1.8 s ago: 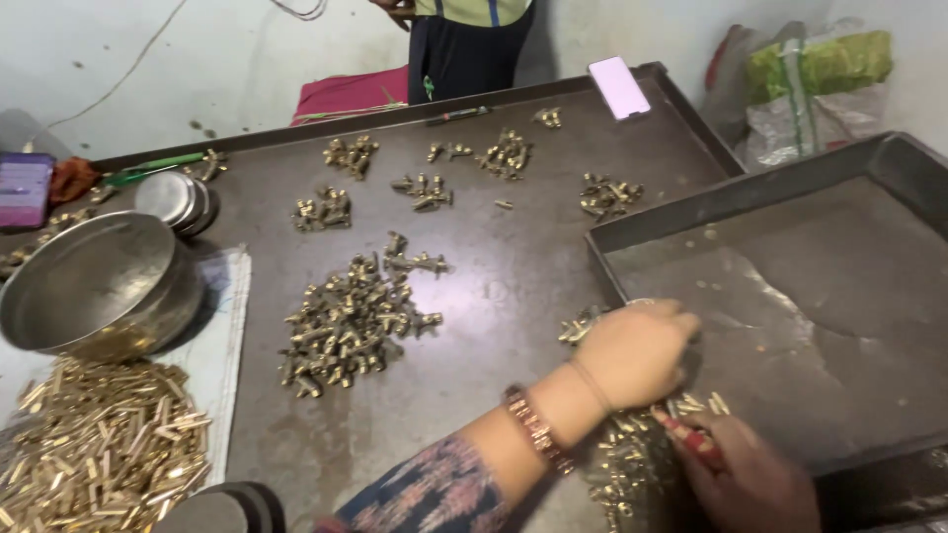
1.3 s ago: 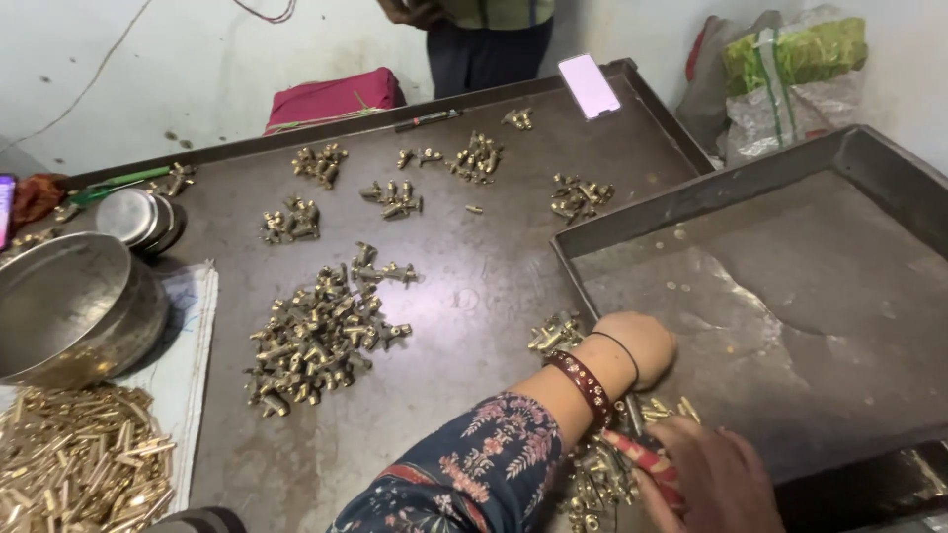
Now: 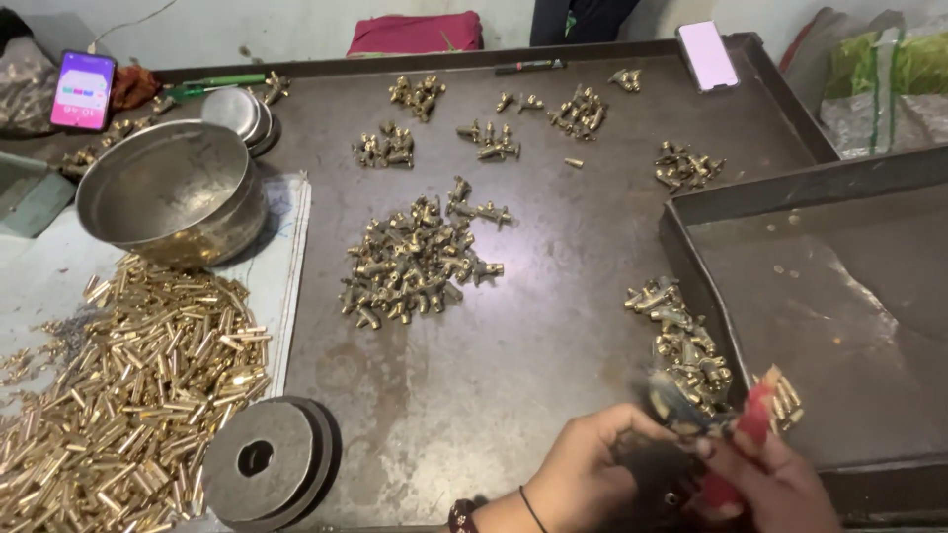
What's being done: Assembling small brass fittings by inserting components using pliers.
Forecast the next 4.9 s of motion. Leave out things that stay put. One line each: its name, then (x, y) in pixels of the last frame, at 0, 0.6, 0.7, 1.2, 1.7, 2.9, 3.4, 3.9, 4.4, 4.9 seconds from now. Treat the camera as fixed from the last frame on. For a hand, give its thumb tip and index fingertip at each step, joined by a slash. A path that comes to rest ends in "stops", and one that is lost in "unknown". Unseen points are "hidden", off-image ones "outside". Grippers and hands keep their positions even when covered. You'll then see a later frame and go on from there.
red-handled pliers: (736, 437) (717, 471) (707, 475) (853, 423) (857, 465) (727, 433) (890, 441) (843, 426) (837, 443) (837, 437)
dark flat tool with brass tip: (640, 452) (639, 472) (637, 471) (626, 347) hidden (630, 431) (439, 267) (641, 299) (631, 329) (620, 361)
left hand: (654, 469)/(668, 447) (645, 473)/(668, 424) (654, 465)/(675, 426) (623, 357)/(638, 333) (637, 343)/(632, 329) (613, 447)/(656, 385) (433, 263)/(440, 241) (627, 309)/(645, 286) (671, 306)/(672, 297) (668, 306)/(672, 303)
right hand: (705, 455)/(703, 441) (697, 494)/(682, 455) (685, 491)/(667, 449) (818, 401)/(812, 384) (811, 456)/(803, 433) (686, 428)/(687, 403) (866, 419)/(878, 407) (829, 418)/(840, 394) (825, 456)/(837, 408) (825, 441)/(838, 404)

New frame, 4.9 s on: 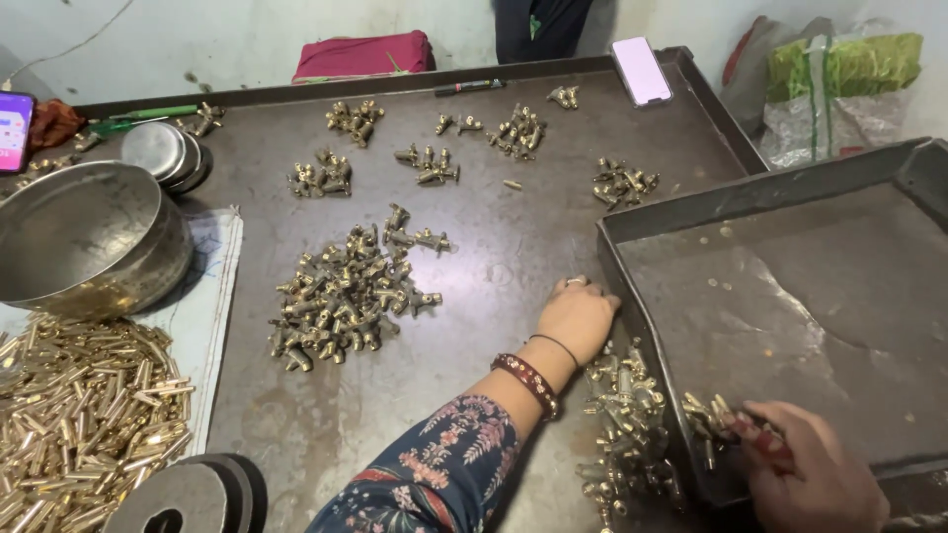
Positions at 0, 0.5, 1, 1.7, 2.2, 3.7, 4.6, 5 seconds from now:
red-handled pliers: (761, 441) (743, 431) (563, 503) (530, 355) (549, 408) (712, 394) (638, 443) (600, 491)
dark flat tool with brass tip: (548, 380) (537, 415) (519, 506) (457, 431) (473, 431) (563, 340) (555, 458) (539, 470)
left hand: (602, 318)/(607, 314) (537, 426)/(563, 392) (532, 462)/(537, 472) (462, 424)/(476, 395) (477, 430)/(476, 401) (565, 352)/(567, 340) (557, 463)/(576, 432) (555, 472)/(565, 461)
right hand: (751, 446)/(760, 408) (714, 411)/(736, 385) (544, 493)/(547, 451) (537, 356)/(530, 346) (524, 396)/(528, 394) (726, 400)/(723, 390) (607, 450)/(605, 437) (571, 475)/(575, 445)

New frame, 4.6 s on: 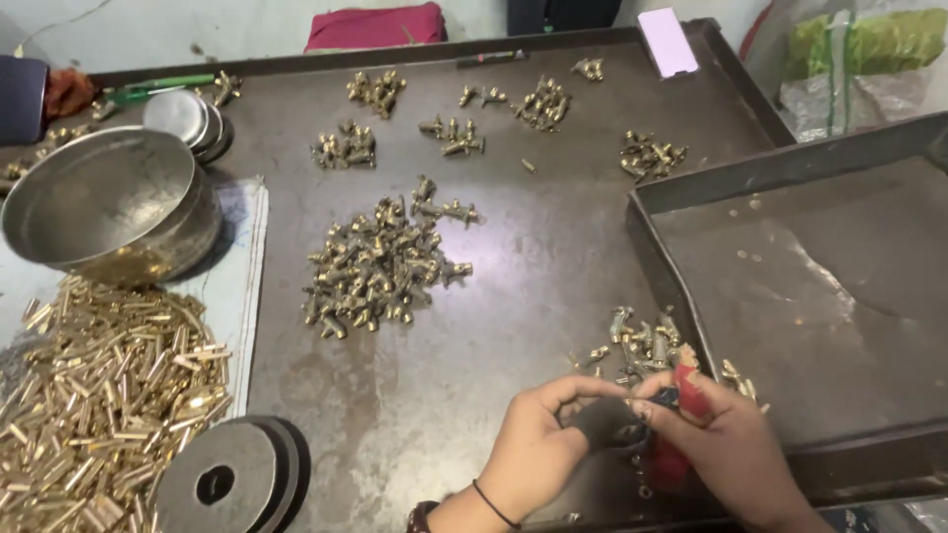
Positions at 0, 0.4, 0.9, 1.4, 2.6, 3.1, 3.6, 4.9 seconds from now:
red-handled pliers: (680, 407) (652, 451) (733, 388) (645, 416) (817, 409) (701, 462) (694, 409) (758, 342)
dark flat tool with brass tip: (601, 420) (584, 433) (563, 396) (562, 415) (577, 409) (618, 453) (585, 386) hidden
brass fitting: hidden hidden hidden hidden hidden (639, 423) (644, 398) hidden
left hand: (604, 425)/(623, 395) (600, 434)/(611, 424) (574, 396)/(577, 377) (580, 413)/(583, 413) (573, 413)/(587, 389) (617, 447)/(638, 396) (588, 383)/(577, 369) (412, 229)/(421, 220)
right hand: (648, 415)/(646, 402) (620, 436)/(626, 407) (690, 366)/(685, 382) (613, 420)/(611, 403) (793, 459)/(770, 418) (665, 481)/(656, 450) (665, 411)/(664, 387) (751, 356)/(758, 335)

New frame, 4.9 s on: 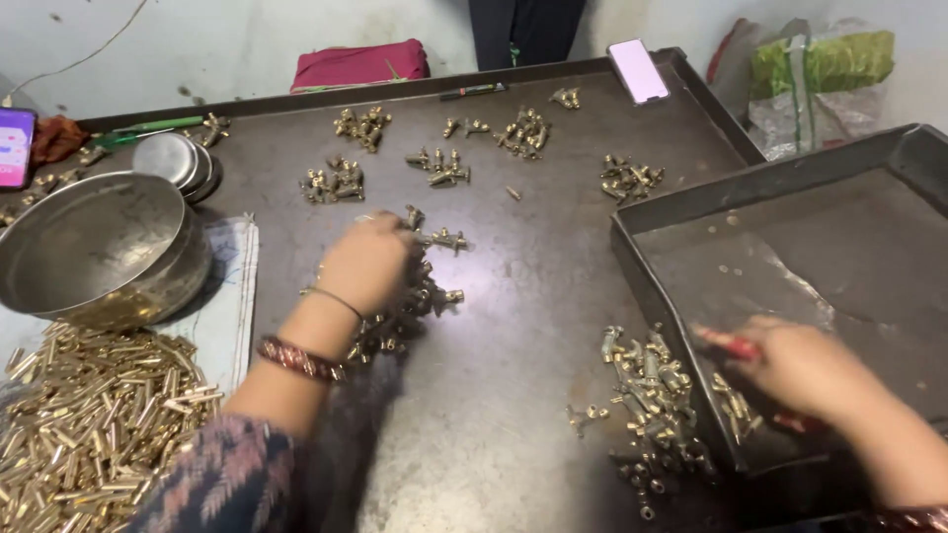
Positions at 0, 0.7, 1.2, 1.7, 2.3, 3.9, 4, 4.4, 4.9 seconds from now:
red-handled pliers: (741, 352) (754, 347) (699, 408) (681, 424) (663, 441) hidden hidden (676, 396) (645, 429)
dark flat tool with brass tip: hidden (636, 449) (620, 435) (576, 408) (599, 452) hidden hidden (583, 405) (577, 434)
brass fitting: hidden hidden hidden hidden hidden hidden hidden (616, 387) (578, 403)
left hand: (401, 264)/(409, 254) (627, 468)/(663, 437) (630, 433)/(639, 398) (583, 393)/(590, 382) (612, 437)/(615, 444) (613, 338)/(604, 322) (608, 338)/(600, 324) (587, 413)/(594, 361) (563, 449)/(583, 375)
right hand: (735, 366)/(740, 346) (732, 351)/(756, 335) (661, 420)/(661, 402) unknown

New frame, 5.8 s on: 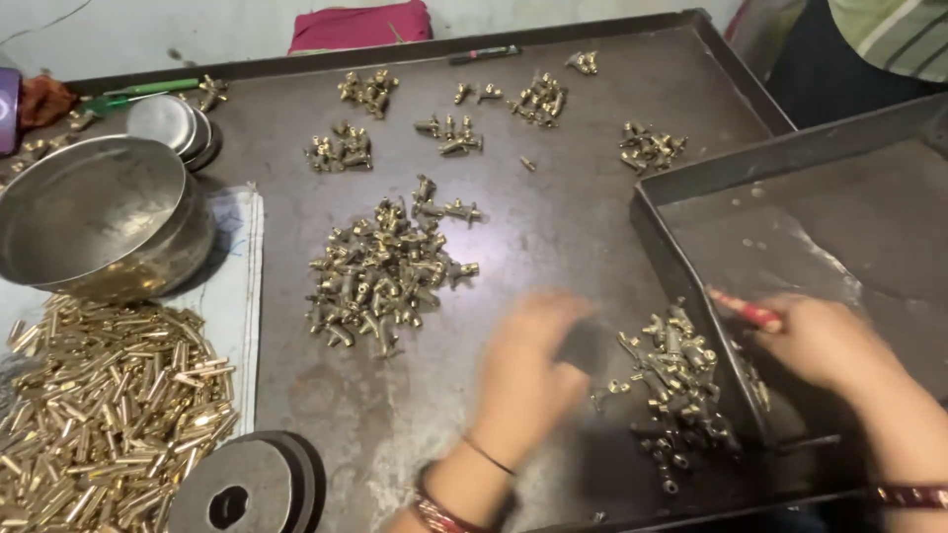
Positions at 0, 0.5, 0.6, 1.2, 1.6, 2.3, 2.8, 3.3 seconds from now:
red-handled pliers: (755, 317) (757, 317) (799, 295) (688, 387) (689, 363) (708, 364) stops
dark flat tool with brass tip: (584, 345) (618, 382) (617, 377) (609, 375) (611, 369) (596, 365) (599, 365) (562, 331)
brass fitting: hidden hidden hidden hidden (639, 340) (642, 353) (638, 351) (581, 337)
left hand: (553, 362)/(576, 312) (603, 398)/(633, 365) (606, 396)/(634, 359) (618, 382)/(639, 361) (621, 367)/(634, 356) (603, 355)/(613, 342) (614, 361)/(621, 347) (549, 343)/(568, 317)
right hand: (753, 338)/(755, 308) (754, 338)/(767, 326) (760, 324)/(771, 310) (653, 378)/(656, 352) (662, 361)/(652, 361) (673, 354)/(680, 330) (667, 365)/(673, 346) (666, 365)/(667, 350)

